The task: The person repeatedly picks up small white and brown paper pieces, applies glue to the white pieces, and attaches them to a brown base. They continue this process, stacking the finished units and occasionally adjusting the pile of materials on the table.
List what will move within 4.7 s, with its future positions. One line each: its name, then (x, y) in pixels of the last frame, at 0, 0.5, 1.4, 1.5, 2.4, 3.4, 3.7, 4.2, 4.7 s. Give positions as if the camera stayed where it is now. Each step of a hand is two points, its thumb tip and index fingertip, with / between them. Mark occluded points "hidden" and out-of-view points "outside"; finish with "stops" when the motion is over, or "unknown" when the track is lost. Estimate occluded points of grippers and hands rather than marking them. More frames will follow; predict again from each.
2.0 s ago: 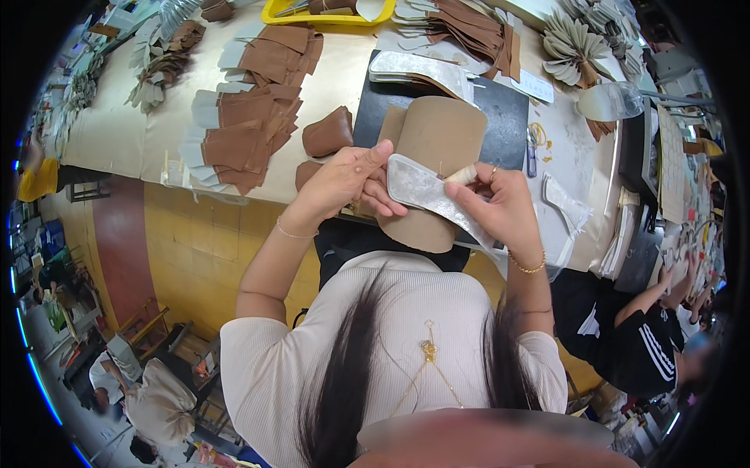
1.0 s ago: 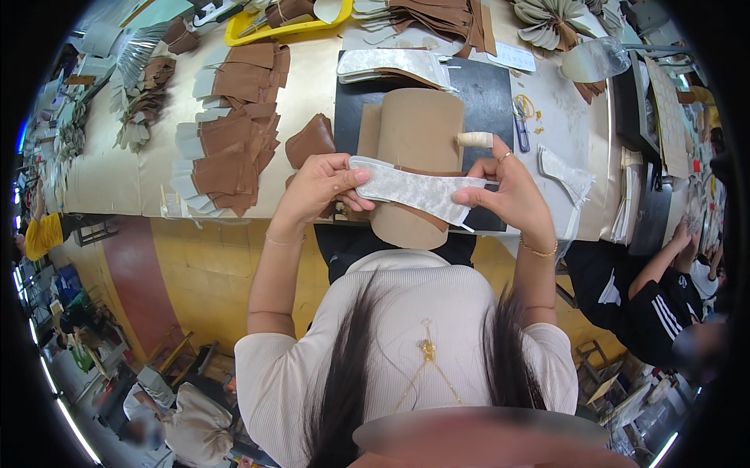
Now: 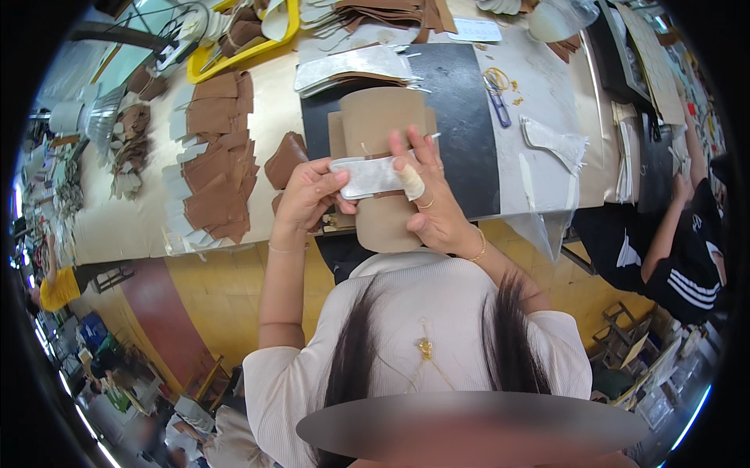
white curved lining piece: (381, 174) (359, 93) (351, 61) stops
white curved lining piece: (554, 140) (549, 138) (541, 136) (548, 135) (533, 124) (383, 197) (378, 200) (382, 196) (384, 195)
brown piece with grey tip: hidden hidden hidden (212, 206) (220, 198) (347, 192) (345, 198) (398, 173) (397, 214)
left hand: (342, 172)/(353, 174) (289, 93)/(315, 90) (180, 161)/(176, 170) (170, 195)/(161, 204) (187, 197)/(196, 197) (325, 164)/(349, 192) (331, 166)/(353, 189) (336, 186)/(339, 190) (342, 184)/(347, 188)
right hand: (410, 227)/(382, 159) (536, 130)/(537, 113) (558, 142)/(562, 138) (563, 138)/(567, 134) (543, 122)/(545, 123) (404, 180)/(415, 175) (389, 183)/(406, 177) (434, 191)/(433, 138) (431, 177)/(439, 120)

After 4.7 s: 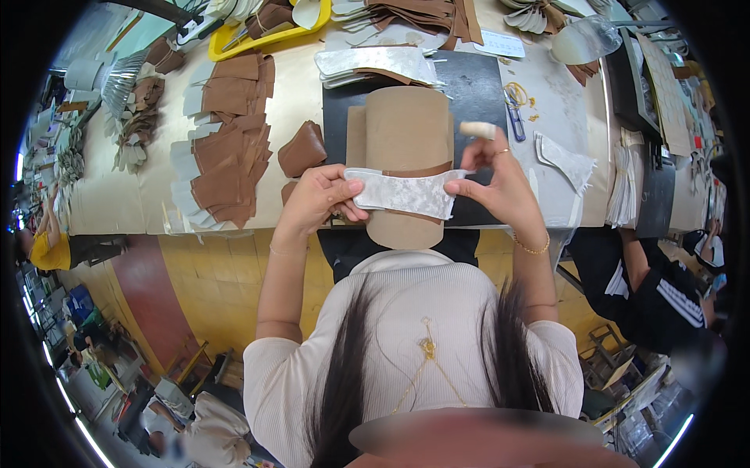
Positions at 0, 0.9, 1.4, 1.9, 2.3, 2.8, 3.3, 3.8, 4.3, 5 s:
white curved lining piece: (404, 193) (393, 171) (377, 54) stops
brown piece with grey tip: (412, 214) (416, 191) (407, 42) (413, 48) (421, 50) (421, 50) (421, 50) (421, 50) hidden hidden
white curved lining piece: (565, 161) (565, 161) (565, 161) (565, 161) (565, 161) (565, 161) (565, 161) (560, 155) (550, 154) (560, 143)
brown piece with grey tip: hidden hidden hidden hidden hidden hidden hidden hidden (226, 204) (411, 179)
left hand: (358, 179)/(362, 183) (349, 158)/(355, 159) (328, 53)/(324, 65) (326, 57)/(317, 67) (320, 56)/(308, 68) (226, 84)/(223, 93) (173, 188)/(163, 200) (186, 193)/(175, 200) (191, 196)/(193, 192) (351, 177)/(365, 173)
right hand: (448, 181)/(462, 127) (464, 204)/(468, 147) outside/(620, 425) (534, 464)/(526, 385) (540, 413)/(517, 363) (590, 462)/(531, 414) (588, 467)/(586, 411) (570, 163)/(575, 152) (563, 170)/(569, 160) (568, 143)/(566, 132)

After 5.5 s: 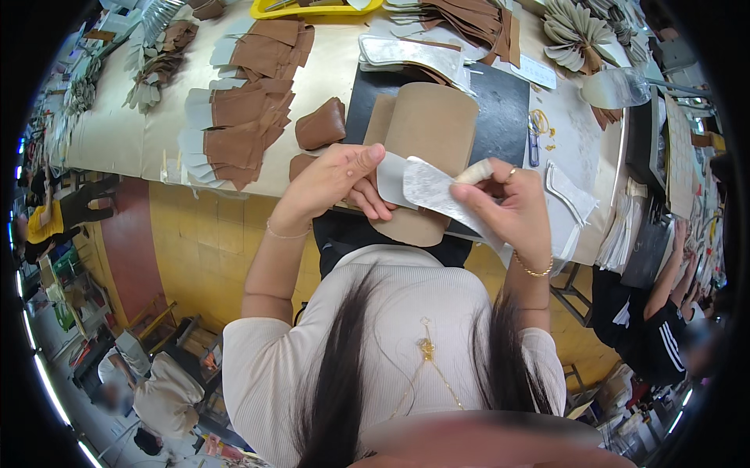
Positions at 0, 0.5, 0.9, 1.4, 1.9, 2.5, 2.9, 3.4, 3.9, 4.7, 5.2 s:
white curved lining piece: (449, 197) (424, 193) (424, 193) (419, 183) (414, 179) (413, 162) (417, 126) (415, 56) (431, 64) (417, 57) (417, 57)
brown piece with grey tip: (396, 181) (385, 188) (412, 212) (425, 208) (422, 205) (420, 183) (426, 156) (431, 43) (437, 46) hidden hidden
white curved lining piece: (570, 193) (570, 193) (570, 193) (570, 193) (570, 193) (570, 193) (570, 193) (578, 196) (562, 186) stops
left hand: (384, 147)/(391, 180) (377, 137)/(394, 180) (399, 174)/(402, 183) (370, 157)/(369, 165) (371, 158)/(375, 167) (377, 147)/(382, 155) (382, 96)/(386, 102) (372, 52)/(347, 21) (395, 72)/(411, 38) (203, 143)/(182, 140) (203, 140)/(197, 148)
right hand: (457, 190)/(462, 188) (433, 185)/(445, 184) (433, 187)/(443, 185) (463, 195)/(475, 147) (461, 175)/(500, 121) (432, 213)/(443, 138) (520, 177)/(502, 140) (554, 189)/(559, 179) (566, 195)/(573, 182) (570, 198)/(576, 188) (568, 201)/(577, 190)

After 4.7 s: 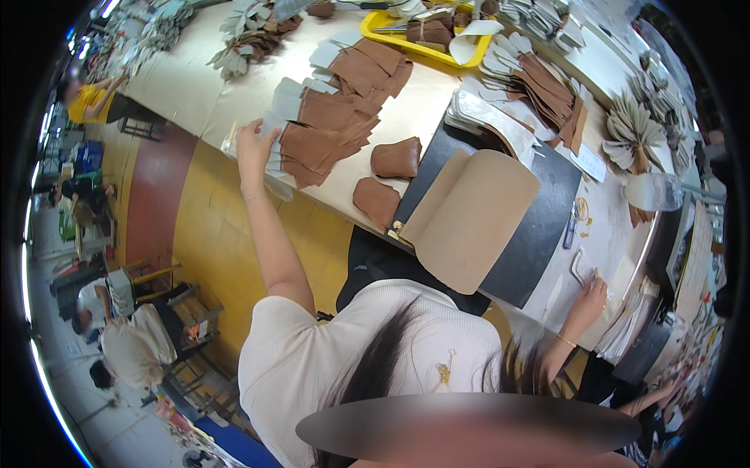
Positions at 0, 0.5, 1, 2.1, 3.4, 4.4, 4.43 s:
white curved lining piece: (582, 267) (580, 271) (572, 298) (471, 236) (456, 229) (509, 129) (504, 128)
brown piece with grey tip: (302, 146) (297, 144) (304, 150) (439, 214) (476, 220) (510, 151) (506, 149)
left hand: (276, 131)/(256, 120) (278, 128)/(269, 133) (261, 127)/(270, 131) (442, 168)/(451, 211) (430, 203)/(431, 208) (478, 102)/(479, 108) (480, 100)/(476, 108)
right hand: (588, 284)/(596, 276) (585, 286)/(596, 278) (576, 291)/(588, 276) (489, 231)/(498, 233) (479, 260)/(512, 219) (593, 279)/(597, 249) (593, 280)/(597, 254)

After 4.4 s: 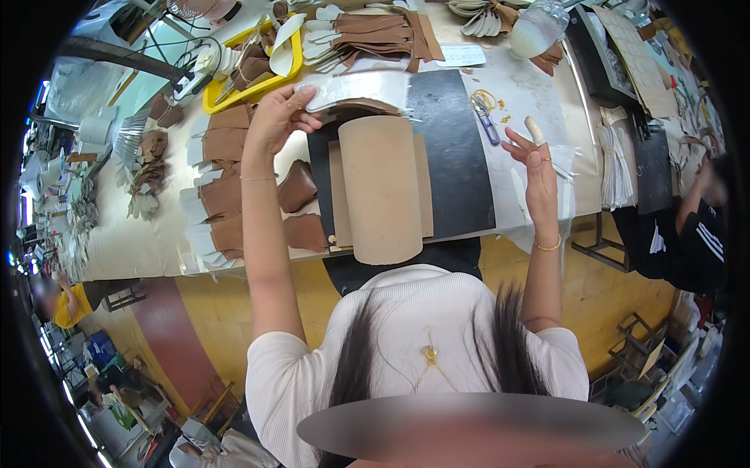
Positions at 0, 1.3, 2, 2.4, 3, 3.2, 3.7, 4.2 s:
white curved lining piece: (562, 159) (535, 146) (540, 138) (528, 132) (529, 137) (520, 125) (423, 182) (372, 203)
brown piece with grey tip: hidden (237, 231) (234, 228) (234, 232) (269, 218) (275, 204) (383, 202) (344, 212)
left hand: (310, 90)/(316, 97) (208, 232)/(193, 236) (209, 225)/(208, 232) (204, 231)/(212, 222) (221, 210)/(234, 200) (242, 206)/(258, 198) (336, 190)/(356, 198) (320, 178)/(357, 200)
right hand: (533, 150)/(523, 123) (557, 154)/(556, 145) (549, 136)/(544, 123) (541, 129)/(536, 119) (543, 134)/(538, 122) (528, 126)/(524, 115) (448, 169)/(452, 168) (378, 189)/(400, 187)

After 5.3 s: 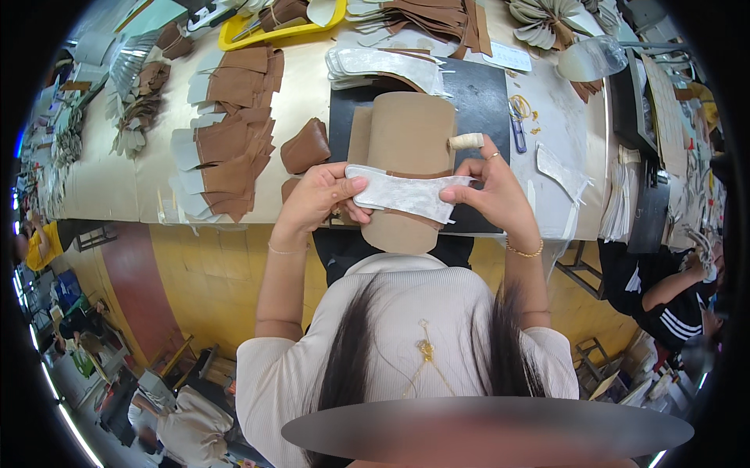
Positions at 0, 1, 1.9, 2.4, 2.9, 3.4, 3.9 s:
white curved lining piece: (404, 194) (393, 197) (385, 58) stops
white curved lining piece: (562, 172) (562, 172) (550, 164) (556, 162) (568, 171) (568, 183) (578, 143)
brown piece with grey tip: hidden hidden hidden (223, 140) (223, 139) (227, 133) (408, 147)
left hand: (363, 177)/(372, 181) (356, 181)/(365, 184) (318, 58)/(304, 70) (196, 153)/(178, 158) (197, 150)/(188, 155) (194, 139)/(203, 135) (345, 154)/(357, 148)
right hand: (440, 194)/(453, 147) (441, 239)/(465, 176) (556, 178)/(563, 169) (564, 174)/(569, 170) (568, 174)/(578, 161) (574, 179)/(585, 171) (581, 160)/(586, 140)

